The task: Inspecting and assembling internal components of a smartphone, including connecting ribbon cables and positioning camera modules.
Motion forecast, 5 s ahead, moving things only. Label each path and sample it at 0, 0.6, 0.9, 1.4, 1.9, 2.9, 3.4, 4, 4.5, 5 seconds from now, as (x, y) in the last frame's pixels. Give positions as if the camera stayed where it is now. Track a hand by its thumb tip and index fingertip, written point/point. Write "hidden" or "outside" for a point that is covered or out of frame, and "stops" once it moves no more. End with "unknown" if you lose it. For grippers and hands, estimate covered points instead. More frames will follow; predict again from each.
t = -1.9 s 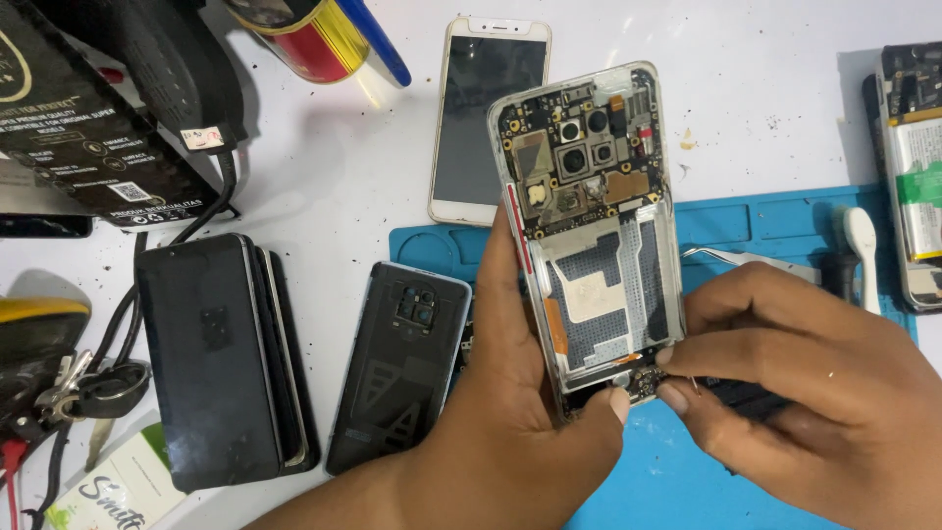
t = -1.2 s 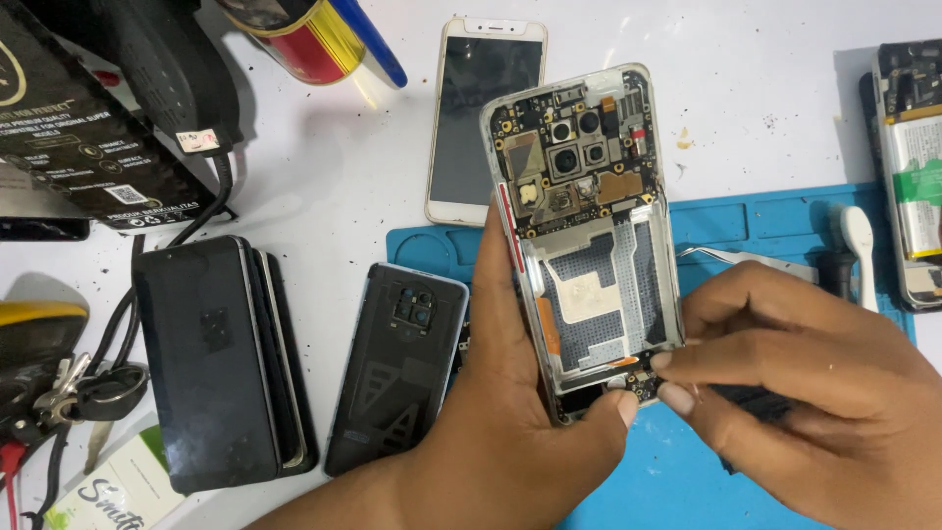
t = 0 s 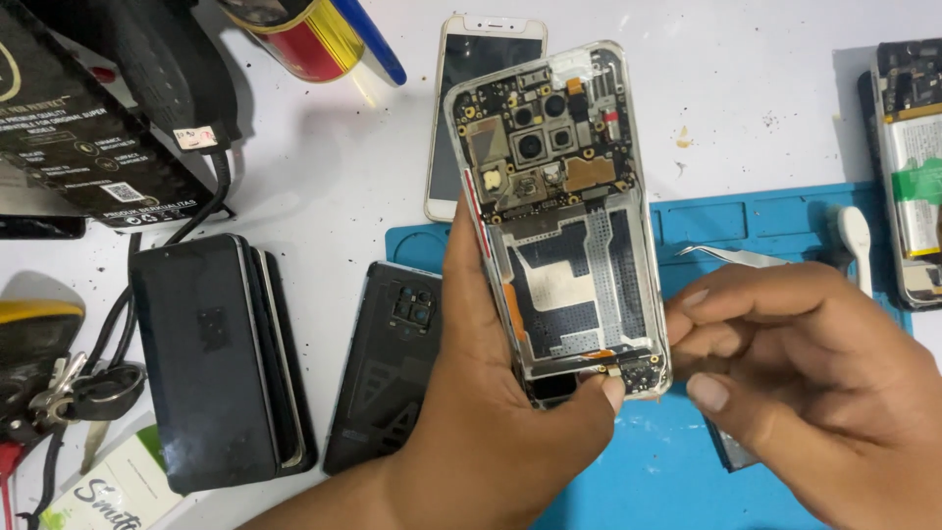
opened smartphone chassis with exposed circuit boards: (559, 225) (581, 239) (582, 238) (578, 239) (570, 243) (554, 240) (562, 233) (615, 315) (614, 354) (613, 381)
left hand: (613, 366)/(489, 178) (624, 384)/(501, 188) (630, 385)/(505, 189) (628, 379)/(505, 191) (621, 371)/(498, 188) (597, 358)/(484, 190) (601, 367)/(498, 200) (631, 383)/(584, 255) (567, 306)/(558, 250) (588, 296)/(556, 241)
right hand: (708, 375)/(692, 312) (688, 385)/(697, 322) (688, 384)/(703, 320) (692, 380)/(707, 319) (687, 373)/(663, 339) (674, 395)/(636, 332) (695, 347)/(676, 246) (688, 329)/(663, 283) (679, 354)/(641, 325) outside/(842, 325)

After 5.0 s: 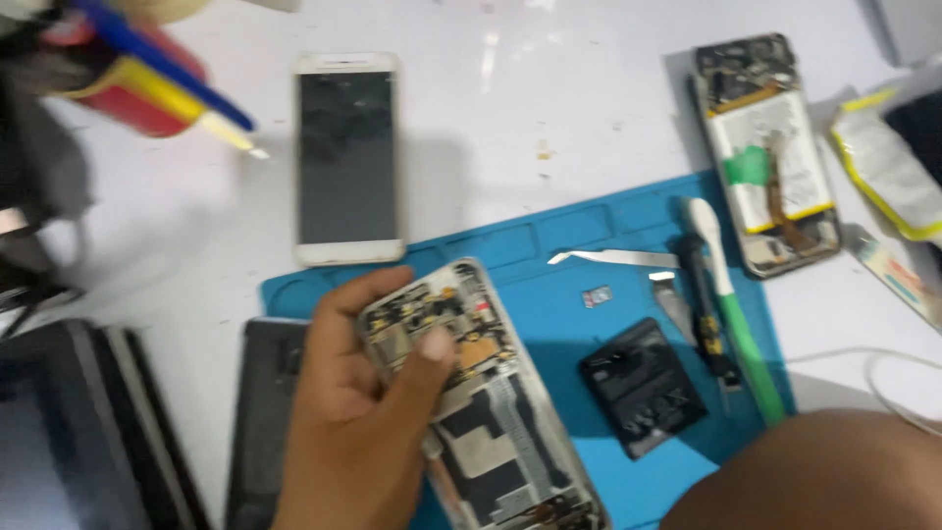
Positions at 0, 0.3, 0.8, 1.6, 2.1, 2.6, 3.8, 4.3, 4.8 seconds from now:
opened smartphone chassis with exposed circuit boards: (478, 412) (472, 411) (481, 405) (497, 435) (535, 433) (521, 446) (515, 447) stops
curved metal tweezers: (630, 258) (630, 258) (579, 248) (693, 299) (684, 314) (680, 367) (675, 395) stops
left hand: (438, 332)/(407, 278) (492, 319)/(451, 256) (490, 343)/(442, 271) (471, 383)/(398, 363) (465, 386)/(474, 336) (471, 393)/(472, 374) stops
right hand: (649, 484)/(573, 367) (445, 286)/(430, 194) (613, 288)/(604, 255) (653, 289)/(592, 245) (619, 321)/(590, 304) (622, 369)/(600, 334) (643, 422)/(597, 373) (621, 400)/(596, 383) (625, 407)/(597, 384)

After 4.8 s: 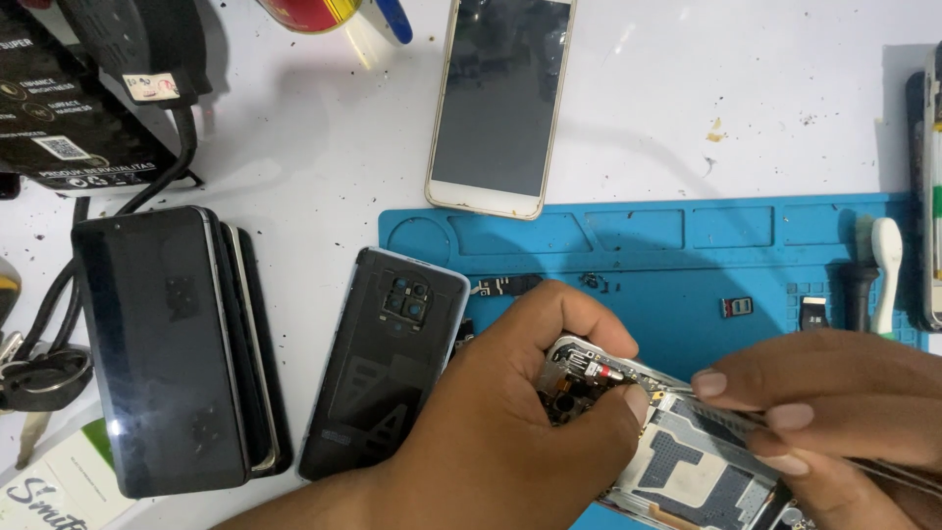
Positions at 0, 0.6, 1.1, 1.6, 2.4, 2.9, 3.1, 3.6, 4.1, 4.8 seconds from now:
opened smartphone chassis with exposed circuit boards: (676, 455) (674, 455) (672, 453) (673, 452) (672, 458) (675, 460) (674, 460) (664, 467) stops
curved metal tweezers: (802, 440) (803, 440) (797, 438) (777, 430) (793, 451) (799, 450) (795, 451) (785, 462) (782, 467) (732, 447)
left hand: (637, 392)/(627, 371) (638, 392)/(625, 371) (632, 389)/(621, 370) (631, 386)/(620, 368) (635, 392)/(621, 370) (637, 395)/(624, 373) (637, 395)/(625, 371) (638, 410)/(616, 381) (634, 413)/(615, 382) (631, 416)/(612, 382)
right hand: (796, 445)/(769, 413) (793, 440)/(769, 410) (800, 437)/(780, 411) (794, 426)/(769, 402) outside/(746, 435) (785, 466)/(748, 425) (783, 497)/(749, 430) outside/(741, 438) outside/(731, 445) outside/(724, 444)

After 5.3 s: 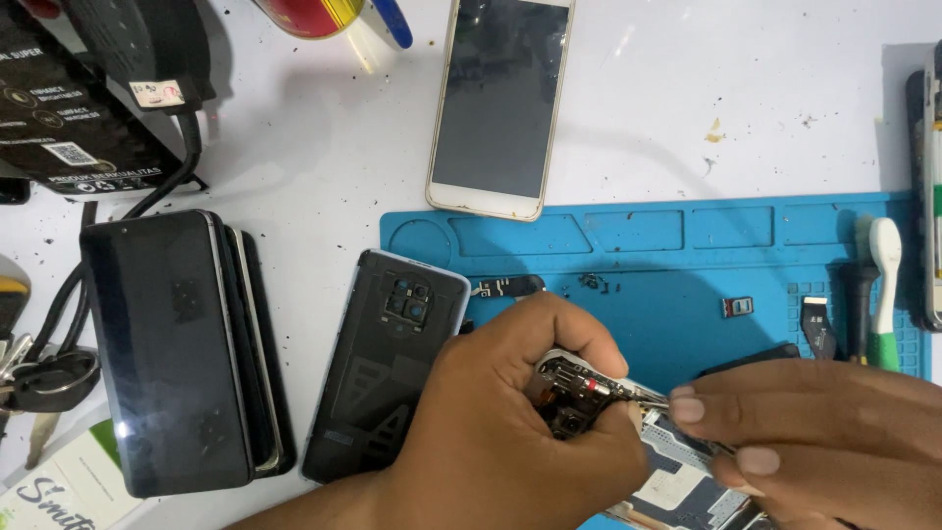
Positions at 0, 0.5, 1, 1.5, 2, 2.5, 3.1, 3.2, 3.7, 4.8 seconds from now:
curved metal tweezers: (721, 446) (737, 458) (728, 463) (732, 468) (750, 469) (761, 460) (737, 453) (733, 454) (753, 461) (763, 459)
right hand: outside/(728, 452) outside/(737, 464) outside/(729, 459) outside/(728, 449) outside/(749, 466) outside/(744, 450) outside/(731, 457) outside/(732, 459) outside/(736, 450) outside/(741, 440)

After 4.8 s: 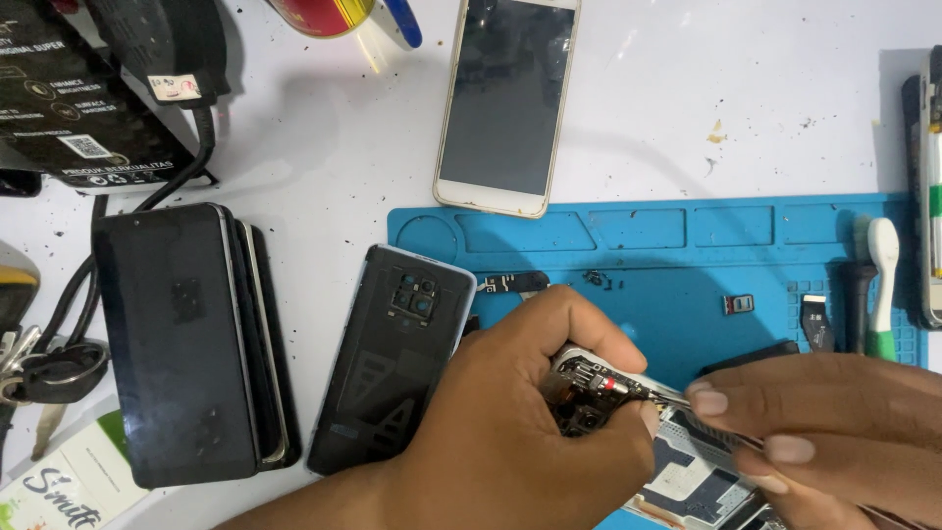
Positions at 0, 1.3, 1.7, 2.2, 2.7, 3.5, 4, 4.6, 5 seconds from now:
opened smartphone chassis with exposed circuit boards: (665, 467) (664, 468) (664, 470) (664, 469) (663, 472) (679, 471) (682, 489) (670, 410) (725, 351)
curved metal tweezers: (765, 452) (753, 450) (755, 453) (753, 453) (748, 453) (779, 331) (765, 408) (796, 305) (941, 202)
left hand: (647, 412)/(634, 377) (638, 406)/(620, 383) (642, 411)/(630, 381) (643, 411)/(629, 379) (644, 409)/(629, 381) (641, 401)/(629, 378) (654, 418)/(649, 394) (608, 327)/(570, 320) (604, 336)/(564, 346)
right hand: outside/(744, 432) outside/(753, 443) outside/(747, 443) (794, 525)/(732, 420) outside/(746, 447) (731, 370)/(704, 353) (683, 407)/(659, 427) (791, 313)/(747, 289) (876, 259)/(888, 179)

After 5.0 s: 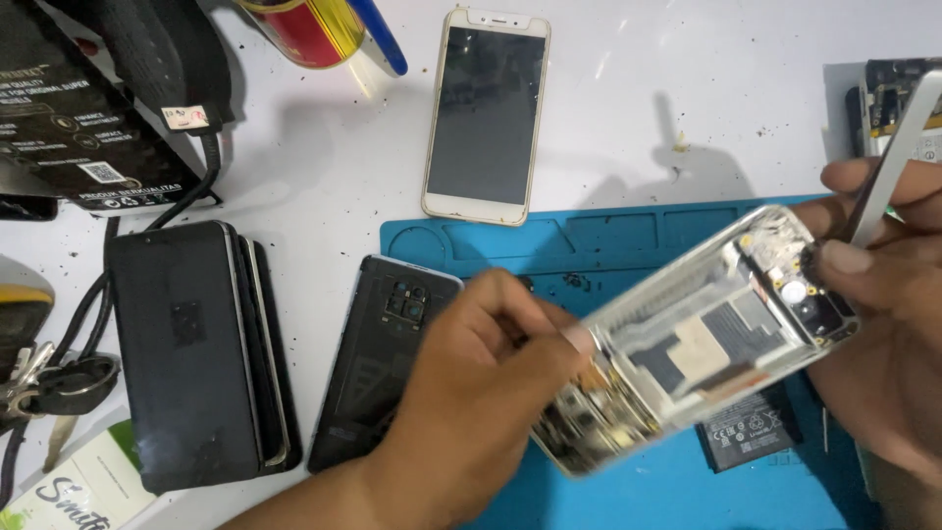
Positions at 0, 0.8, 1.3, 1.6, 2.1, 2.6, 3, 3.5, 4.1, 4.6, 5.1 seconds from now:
opened smartphone chassis with exposed circuit boards: (692, 342) (689, 467) (690, 465) (692, 466) (687, 466) (686, 467) (681, 469) (678, 466) (669, 475) (654, 481) (652, 483)
curved metal tweezers: (876, 199) (834, 243) (832, 379) (807, 374) (797, 381) (794, 382) (785, 392) (792, 410) (801, 436) (802, 461) (782, 466)
left hand: (579, 330)/(543, 342) (640, 389)/(666, 365) (630, 368)/(686, 338) (632, 375)/(692, 348) (631, 375)/(683, 336) (633, 375)/(691, 350) (648, 398)/(694, 361) (646, 386)/(692, 372) (647, 388)/(687, 373) (647, 401)/(648, 414) (645, 406)/(667, 390)
right hand: (824, 253)/(830, 180) (787, 294)/(784, 262) (858, 376)/(859, 347) (853, 381)/(840, 349) (820, 397)/(836, 356) (818, 390)/(841, 364) (813, 396)/(847, 377) (826, 345)/(798, 322) (693, 392)/(672, 360) (692, 417)/(671, 370) (692, 430)/(680, 377)

